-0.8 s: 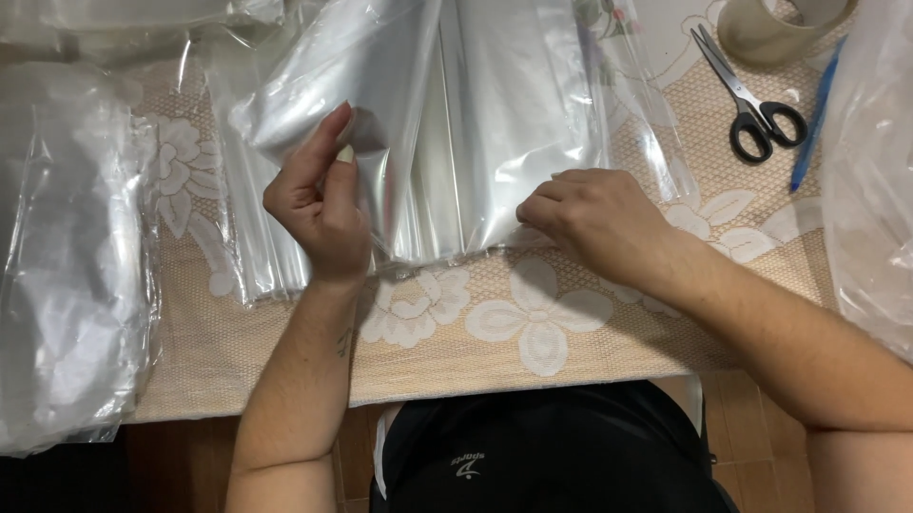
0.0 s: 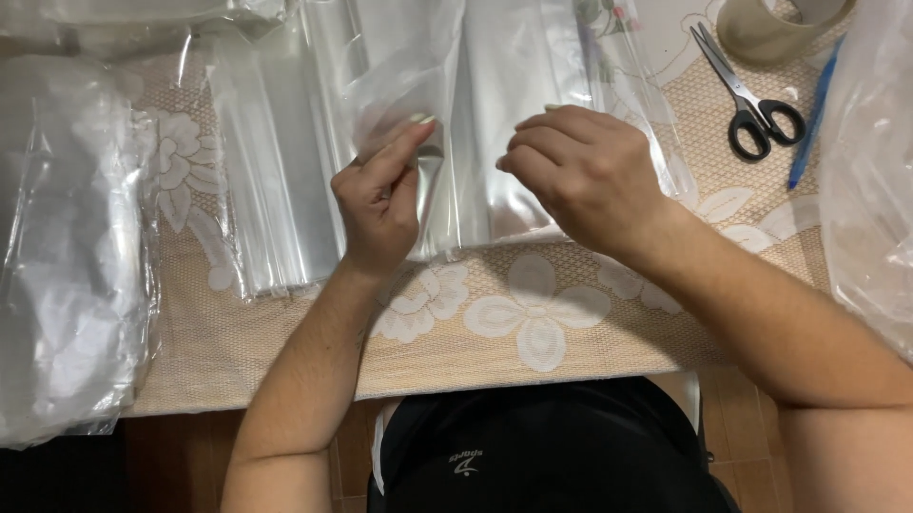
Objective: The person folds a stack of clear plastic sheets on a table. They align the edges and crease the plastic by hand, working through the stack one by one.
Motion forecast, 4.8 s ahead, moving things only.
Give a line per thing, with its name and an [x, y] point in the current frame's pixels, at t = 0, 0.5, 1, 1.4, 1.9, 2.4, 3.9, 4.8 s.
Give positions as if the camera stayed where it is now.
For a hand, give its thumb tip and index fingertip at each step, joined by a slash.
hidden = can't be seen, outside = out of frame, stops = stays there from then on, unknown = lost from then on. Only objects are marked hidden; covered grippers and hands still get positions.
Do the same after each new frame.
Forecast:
clear plastic sheet: [402, 93] [475, 92] [510, 93] [515, 119] [523, 121] [527, 121] [441, 99] [446, 101]
stack of clear plastic sheets: [528, 100] [528, 100] [547, 125] [530, 126] [534, 126] [537, 125] [535, 111] [535, 111]
left hand: [413, 160]/[431, 126] [483, 179]/[488, 138] [502, 208]/[525, 169] [465, 185]/[449, 87] [494, 187]/[463, 117] [540, 268]/[510, 155] [455, 201]/[425, 126] [485, 212]/[438, 136]
right hand: [507, 152]/[519, 165] [501, 151]/[512, 165] [593, 69]/[506, 128] [604, 66]/[541, 87] [618, 66]/[518, 84] [547, 131]/[544, 119] [518, 240]/[502, 184] [534, 161]/[544, 165]

